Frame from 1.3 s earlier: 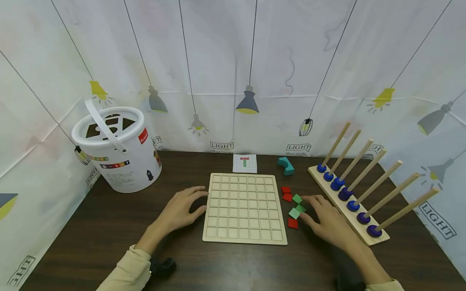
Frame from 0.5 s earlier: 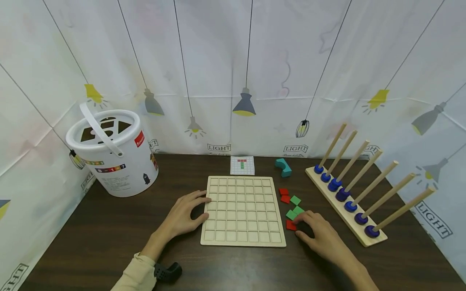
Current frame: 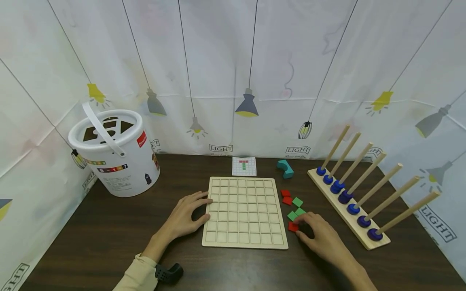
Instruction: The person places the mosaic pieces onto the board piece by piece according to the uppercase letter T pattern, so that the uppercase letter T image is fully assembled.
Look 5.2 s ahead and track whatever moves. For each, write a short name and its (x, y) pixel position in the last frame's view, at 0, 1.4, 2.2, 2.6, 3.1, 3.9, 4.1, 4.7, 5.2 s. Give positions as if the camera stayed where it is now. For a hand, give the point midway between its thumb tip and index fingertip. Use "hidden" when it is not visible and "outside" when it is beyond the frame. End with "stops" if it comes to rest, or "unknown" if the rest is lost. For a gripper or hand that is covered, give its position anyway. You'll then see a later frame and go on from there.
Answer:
red square tile: (293, 227) (283, 214) (262, 201) (250, 193) (237, 190) (233, 190) stops
right hand: (301, 226) (289, 211) (270, 197) (259, 190) (246, 186) (243, 187) (243, 187) (246, 184) (262, 182)

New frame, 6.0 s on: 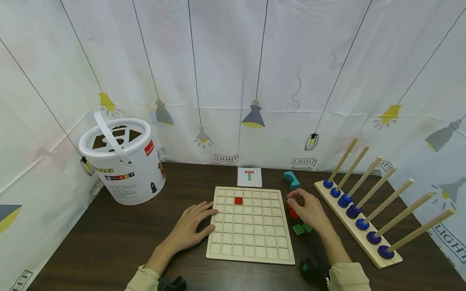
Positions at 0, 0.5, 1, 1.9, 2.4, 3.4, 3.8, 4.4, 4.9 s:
red square tile: (292, 205) (292, 205) (291, 205) (288, 198) (277, 196) (258, 197) (253, 198) (249, 201) (247, 201)
right hand: (294, 197) (299, 201) (298, 203) (297, 193) (286, 191) (268, 193) (263, 194) (258, 196) (257, 198)

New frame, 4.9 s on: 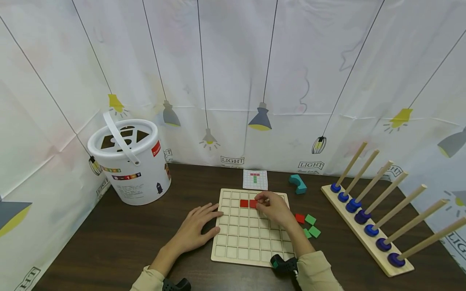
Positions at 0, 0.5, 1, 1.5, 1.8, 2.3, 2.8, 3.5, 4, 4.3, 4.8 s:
red square tile: (300, 218) (300, 218) (300, 218) (300, 218) (300, 218) (300, 218) (299, 220) (299, 219) (301, 218) (300, 216) (288, 213)
right hand: (263, 201) (263, 202) (265, 200) (280, 205) (289, 210) (302, 216) (304, 218) (304, 216) (303, 214) (302, 214) (295, 208)

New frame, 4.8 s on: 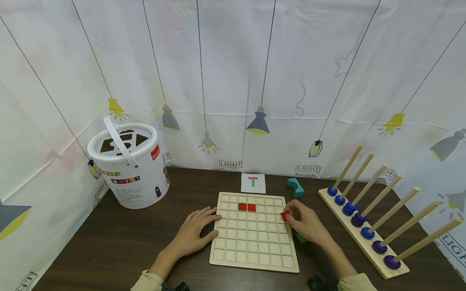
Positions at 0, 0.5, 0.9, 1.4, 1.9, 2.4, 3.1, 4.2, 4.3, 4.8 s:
red square tile: (285, 215) (275, 214) (271, 211) (270, 209) (267, 206) (263, 207) stops
right hand: (292, 211) (283, 208) (280, 207) (279, 205) (277, 203) (273, 202) (271, 202) (293, 206) (297, 207) (308, 219)

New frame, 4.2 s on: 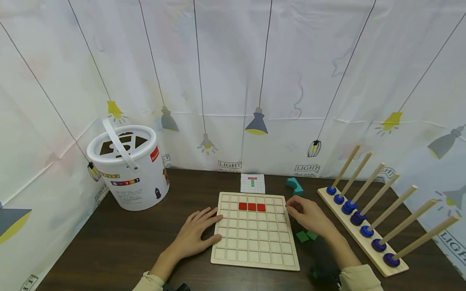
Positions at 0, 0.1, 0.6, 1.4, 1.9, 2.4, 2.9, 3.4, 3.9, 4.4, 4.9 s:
green square tile: (312, 234) (312, 234) (312, 234) (312, 234) (313, 234) (313, 235) (314, 235) (315, 236) (309, 234) (299, 226) (290, 221)
right hand: (292, 205) (296, 206) (307, 218) (315, 233) (316, 231) (318, 231) (317, 232) (316, 231) (314, 226) (305, 219) (297, 213)

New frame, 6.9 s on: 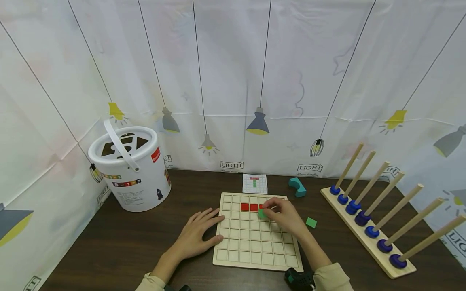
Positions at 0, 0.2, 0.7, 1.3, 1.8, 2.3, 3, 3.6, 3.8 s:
green square tile: (311, 222) (311, 222) (311, 222) (311, 222) (311, 222) (311, 222) (310, 221) (300, 212) (295, 209)
right hand: (270, 207) (267, 207) (263, 210) (265, 209) (288, 205) (310, 211) (314, 217) (307, 206) (303, 204)

